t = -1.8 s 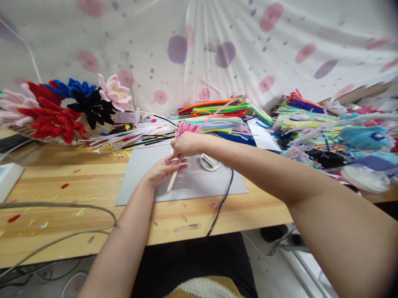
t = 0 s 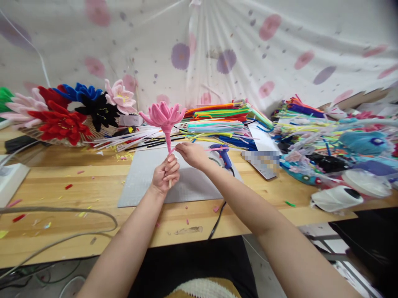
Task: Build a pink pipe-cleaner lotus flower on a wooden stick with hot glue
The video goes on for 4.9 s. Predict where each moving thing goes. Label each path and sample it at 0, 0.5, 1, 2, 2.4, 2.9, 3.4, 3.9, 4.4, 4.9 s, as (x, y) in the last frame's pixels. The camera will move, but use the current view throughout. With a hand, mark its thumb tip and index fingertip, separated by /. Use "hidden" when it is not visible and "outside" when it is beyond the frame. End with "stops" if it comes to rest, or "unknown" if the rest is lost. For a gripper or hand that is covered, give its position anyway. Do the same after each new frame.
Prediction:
pink pipe-cleaner lotus on a wooden stick: (164, 121) (164, 123) (171, 126) (154, 169) (156, 175) (161, 182) (163, 185) (161, 185) (160, 184) (151, 179)
left hand: (172, 158)/(167, 161) (172, 157)/(169, 159) (182, 158)/(185, 162) (173, 157)/(181, 140) (172, 163)/(180, 150) (177, 163)/(182, 158) (180, 152)/(179, 157) (181, 151)/(177, 155) (180, 158)/(176, 157) (168, 152)/(168, 152)
right hand: (176, 149)/(176, 149) (179, 150)/(174, 140) (174, 146)/(177, 150) (173, 153)/(176, 159) (184, 148)/(181, 141) (182, 143)/(184, 147) (179, 144)/(182, 148) (176, 145)/(180, 149) (174, 144)/(179, 148) (175, 156)/(175, 161)

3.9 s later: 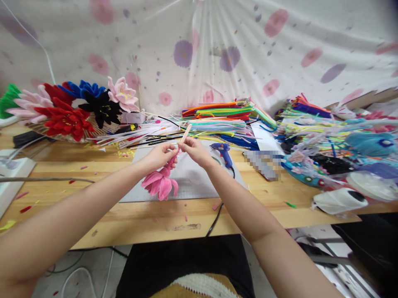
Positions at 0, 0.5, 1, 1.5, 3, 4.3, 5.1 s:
pink pipe-cleaner lotus on a wooden stick: (161, 182) (160, 181) (151, 176) (138, 158) (142, 181) (143, 184) (142, 189)
left hand: (181, 149)/(177, 153) (180, 156)/(176, 155) (169, 149)/(169, 149) (173, 161)/(174, 164) (165, 154)/(167, 151) (168, 160)/(173, 160) (164, 164)/(171, 162)
right hand: (176, 143)/(180, 147) (175, 142)/(179, 145) (175, 154)/(175, 159) (176, 144)/(176, 145) (175, 161)/(176, 166) (176, 159)/(179, 164) (177, 166)/(177, 171)

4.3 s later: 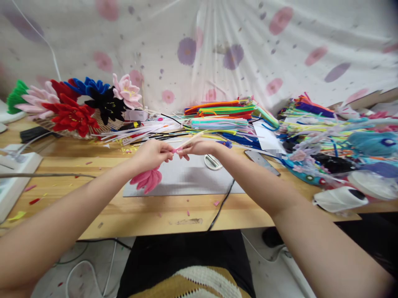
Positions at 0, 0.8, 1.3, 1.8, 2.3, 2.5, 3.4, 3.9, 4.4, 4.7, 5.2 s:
pink pipe-cleaner lotus on a wooden stick: (147, 178) (146, 183) (146, 180) (148, 183) (147, 179) (147, 180) (137, 156) (132, 155) (139, 171) (134, 151) (130, 156)
left hand: (172, 156)/(176, 156) (168, 159)/(174, 158) (170, 157)/(176, 156) (174, 164)/(181, 164) (174, 165)/(181, 165) (171, 158)/(178, 156) (166, 161)/(173, 162) (164, 156)/(170, 156) (164, 153)/(171, 152) (164, 157)/(173, 158) (174, 152)/(174, 156)
right hand: (179, 155)/(182, 160) (180, 161)/(180, 167) (182, 163)/(183, 169) (182, 161)/(185, 166) (185, 153)/(186, 156) (183, 161)/(185, 167) (181, 149)/(182, 152) (180, 157)/(182, 161) (179, 165)/(183, 171) (183, 144)/(186, 148) (182, 156)/(182, 161)

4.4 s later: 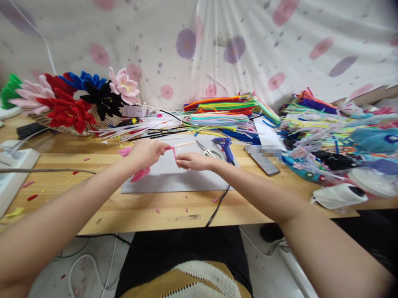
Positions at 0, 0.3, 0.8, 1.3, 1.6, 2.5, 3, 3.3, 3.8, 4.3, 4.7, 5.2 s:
pink pipe-cleaner lotus on a wooden stick: (137, 168) (132, 148) (127, 153) (131, 153) (127, 158) (126, 150) (124, 152) (127, 154) (130, 157) (127, 151) (122, 154) (121, 159)
left hand: (162, 150)/(169, 149) (162, 154)/(171, 155) (172, 149)/(172, 153) (175, 152)/(175, 154) (174, 149)/(174, 151) (172, 151)/(171, 153) (171, 150)/(171, 151) (172, 149)/(174, 151) (174, 150)/(174, 154) (172, 152)/(174, 155) (168, 153)/(168, 155) (167, 150)/(166, 153)
right hand: (177, 162)/(181, 168) (182, 141)/(185, 145) (181, 153)/(181, 158) (181, 142)/(180, 146) (183, 159)/(181, 164) (184, 142)/(183, 146) (184, 147)/(185, 152) (180, 156)/(181, 162) (180, 152)/(183, 160) (179, 149)/(182, 154) (179, 150)/(181, 153) (175, 152)/(178, 158)

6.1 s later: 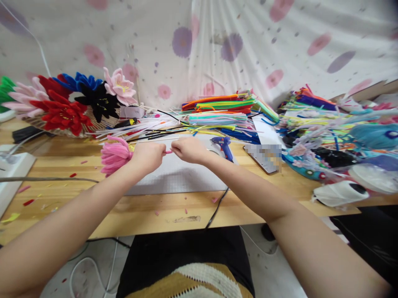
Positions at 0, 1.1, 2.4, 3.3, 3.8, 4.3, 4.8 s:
pink pipe-cleaner lotus on a wooden stick: (117, 156) (122, 158) (136, 183) (125, 162) (134, 181) (145, 184) (164, 178)
left hand: (165, 152)/(162, 155) (178, 156)/(173, 160) (181, 157)/(179, 159) (176, 153)/(176, 149) (176, 155)/(174, 157) (181, 149)/(177, 149) (173, 141)/(174, 138)
right hand: (173, 149)/(176, 153) (176, 153)/(179, 156) (179, 159)/(182, 158) (181, 147)/(182, 151) (175, 154)/(176, 153) (178, 149)/(176, 151) (199, 150)/(197, 149)

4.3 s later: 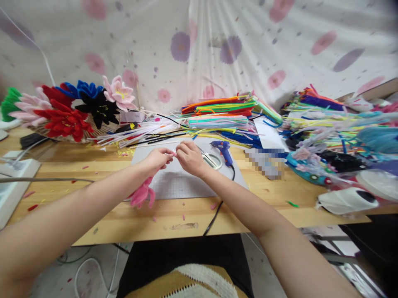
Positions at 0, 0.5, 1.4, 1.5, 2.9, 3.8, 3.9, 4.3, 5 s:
pink pipe-cleaner lotus on a wooden stick: (142, 191) (162, 184) (159, 177) (159, 179) (170, 181) stops
blue hot glue gun: (223, 150) (223, 150) (225, 140) (216, 135) (223, 145) stops
left hand: (178, 155)/(174, 155) (171, 147)/(172, 144) (173, 147)/(172, 143) (171, 148)/(170, 143) (175, 150)/(173, 148) stops
right hand: (176, 155)/(175, 156) (197, 156)/(195, 155) (219, 146)/(220, 146) (210, 141)/(210, 141) (266, 167)/(266, 158) (280, 176)/(276, 167) (281, 177)/(276, 169) (280, 177)/(278, 169) (278, 179)/(276, 170)

